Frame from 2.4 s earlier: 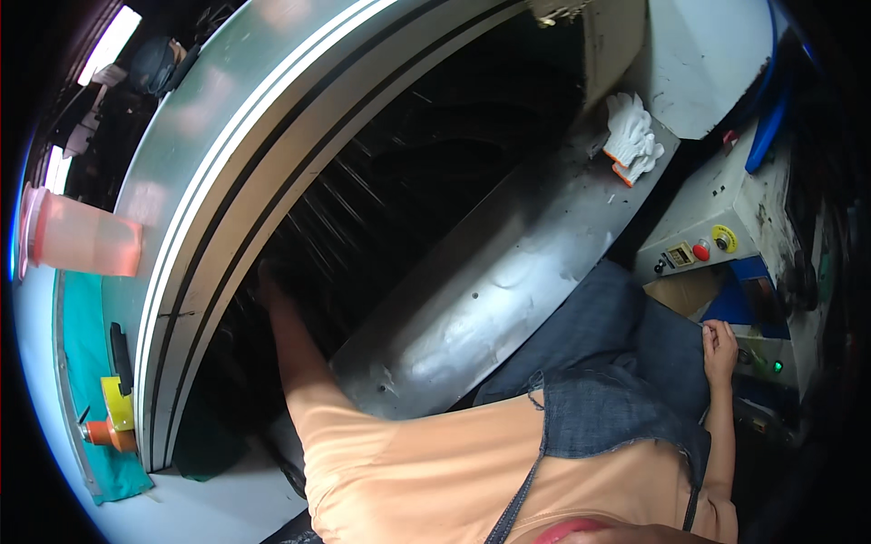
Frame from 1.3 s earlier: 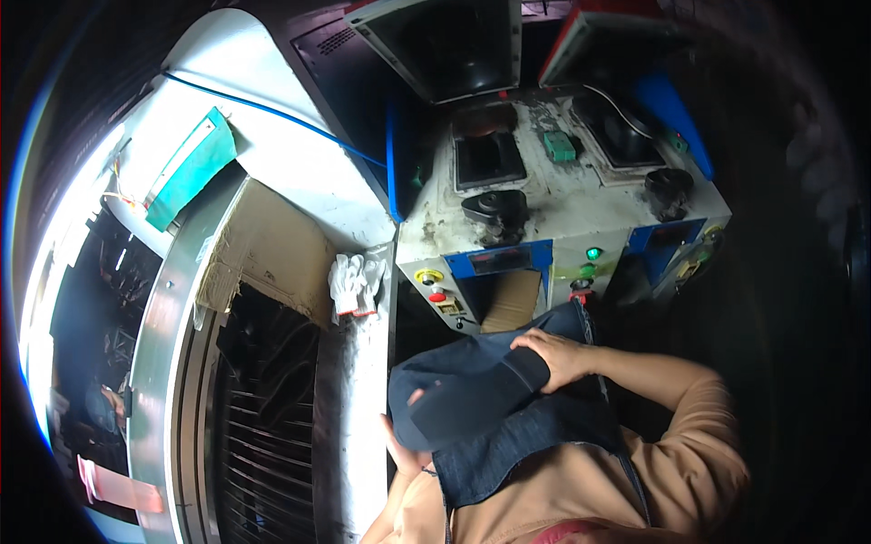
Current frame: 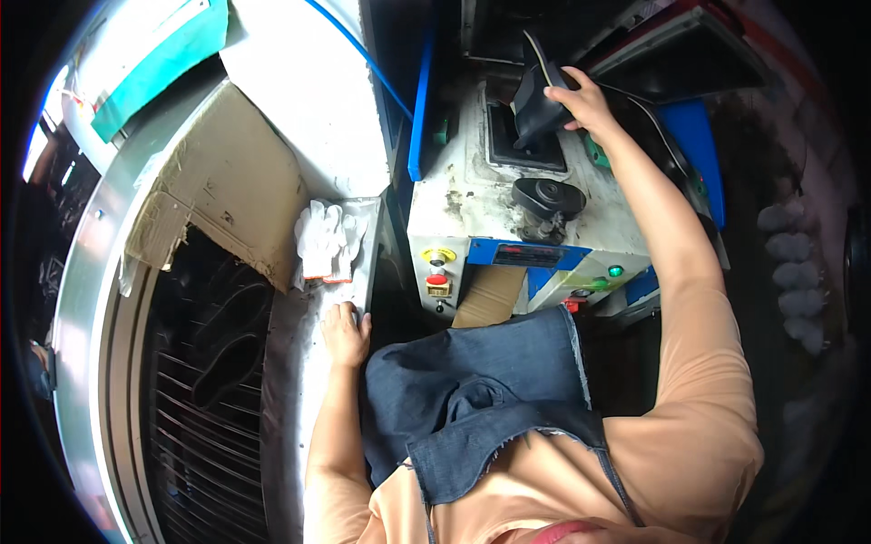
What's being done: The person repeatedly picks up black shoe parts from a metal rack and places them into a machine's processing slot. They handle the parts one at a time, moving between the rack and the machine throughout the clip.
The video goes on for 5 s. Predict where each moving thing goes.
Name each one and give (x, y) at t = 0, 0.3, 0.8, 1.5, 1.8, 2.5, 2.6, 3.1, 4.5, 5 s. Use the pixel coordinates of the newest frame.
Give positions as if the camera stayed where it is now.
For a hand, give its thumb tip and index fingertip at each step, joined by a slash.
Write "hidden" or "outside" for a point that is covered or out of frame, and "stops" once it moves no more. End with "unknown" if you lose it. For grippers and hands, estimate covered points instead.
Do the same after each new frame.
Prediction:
black ankle boot: (539, 98) (521, 107) (523, 104) (514, 110) (514, 110) (514, 110) hidden hidden hidden hidden
black ankle boot: (656, 143) (656, 143) (656, 143) (656, 143) (656, 143) (656, 143) (656, 143) (653, 150) (667, 220) (437, 316)
left hand: (365, 317)/(352, 312) (363, 320)/(352, 314) (365, 319)/(353, 313) (358, 312)/(348, 310) (441, 288)/(437, 287) (419, 297)/(407, 308) (389, 303)/(378, 313) (359, 316)/(351, 325) (460, 327)/(462, 325) (431, 392)/(435, 336)
right hand: (545, 95)/(559, 74) (516, 123)/(533, 94) (514, 120)/(538, 91) (624, 236)/(624, 219) (606, 290)/(605, 289) (592, 299)/(591, 301) (612, 290)/(609, 291) (665, 163)/(682, 144) (706, 283)/(684, 259) (558, 401)/(522, 311)

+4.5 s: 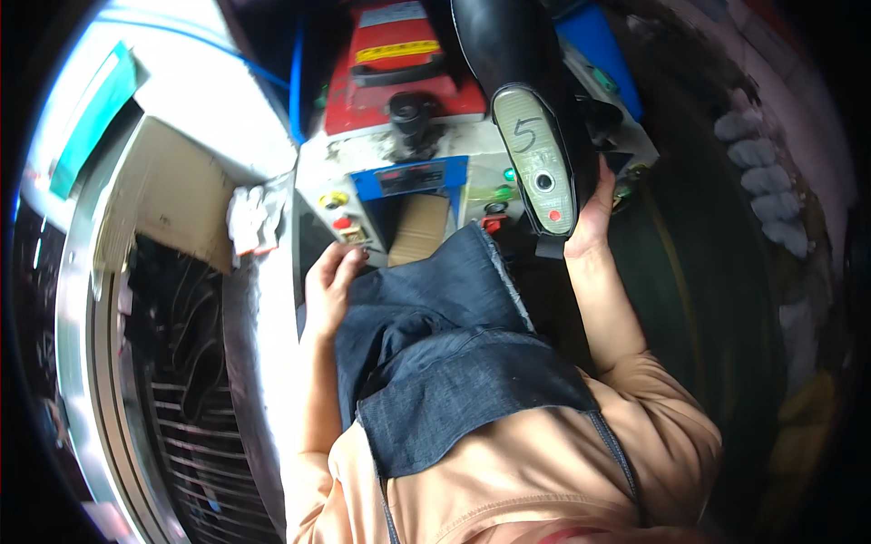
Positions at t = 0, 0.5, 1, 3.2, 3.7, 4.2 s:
black ankle boot: (528, 102) (319, 230) (243, 453) hidden hidden hidden
left hand: (357, 255)/(362, 254) (309, 303)/(323, 262) (247, 477)/(245, 471) (271, 374)/(259, 365) (273, 372)/(261, 365) (250, 375)/(243, 372)
right hand: (602, 157)/(563, 135) (409, 287)/(376, 216) (415, 221)/(403, 218) unknown

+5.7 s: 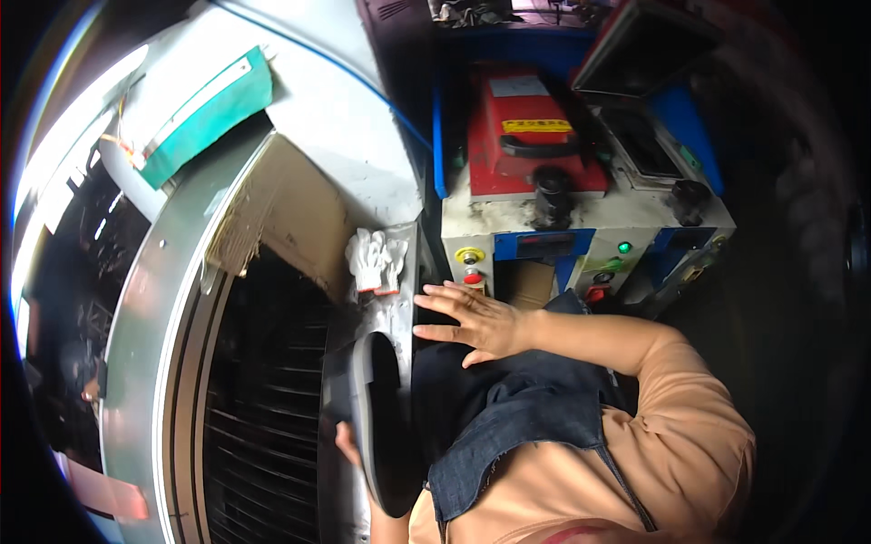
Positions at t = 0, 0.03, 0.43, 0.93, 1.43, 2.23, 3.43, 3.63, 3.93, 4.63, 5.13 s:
black ankle boot: (386, 422) (396, 411) (474, 367) (586, 270) (681, 142) (640, 131) (652, 136) (652, 136) (652, 136) hidden hidden
left hand: (333, 435)/(361, 404) (349, 422)/(379, 393) (429, 351)/(456, 335) (498, 204)/(533, 190) (417, 314)/(407, 319) (416, 323)/(407, 328) (609, 287)/(609, 279) (608, 285)/(608, 275) (598, 296)/(600, 283) (394, 333)/(384, 340) (405, 332)/(395, 337)
right hand: (471, 366)/(421, 328) (476, 361)/(425, 330) (554, 367)/(524, 310) (633, 324)/(604, 274) (715, 158)/(705, 146) (644, 141)/(653, 124) (695, 277)/(696, 278) (693, 270)/(694, 272) (687, 280)/(688, 282) (600, 200)/(591, 186) (499, 138)/(518, 110)

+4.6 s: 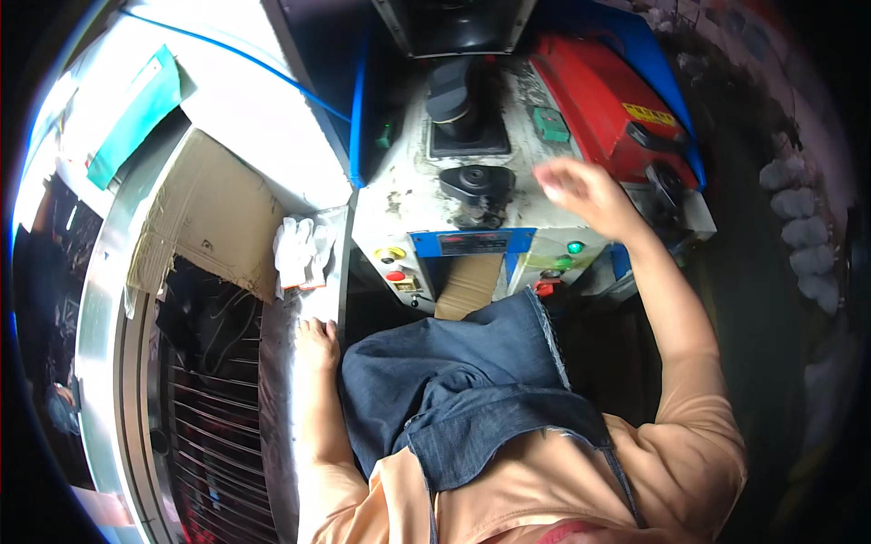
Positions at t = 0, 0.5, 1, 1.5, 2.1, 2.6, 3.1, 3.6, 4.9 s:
black ankle boot: (453, 95) (453, 90) (466, 84) (316, 324) (225, 539) hidden hidden hidden hidden
left hand: (328, 324)/(320, 331) (338, 324)/(329, 329) (337, 321)/(331, 327) (304, 363)/(312, 337) (239, 538)/(234, 538) (217, 526)/(213, 532) (268, 400)/(266, 402) (289, 381)/(283, 382) (239, 522)/(238, 524)
right hand: (546, 195)/(537, 176) (440, 110)/(466, 77) (518, 63)/(503, 66) (383, 323)/(361, 284) (406, 301)/(401, 305) (443, 306)/(437, 304) (483, 297)/(483, 294) (485, 294)/(486, 292) (408, 316)/(406, 312)

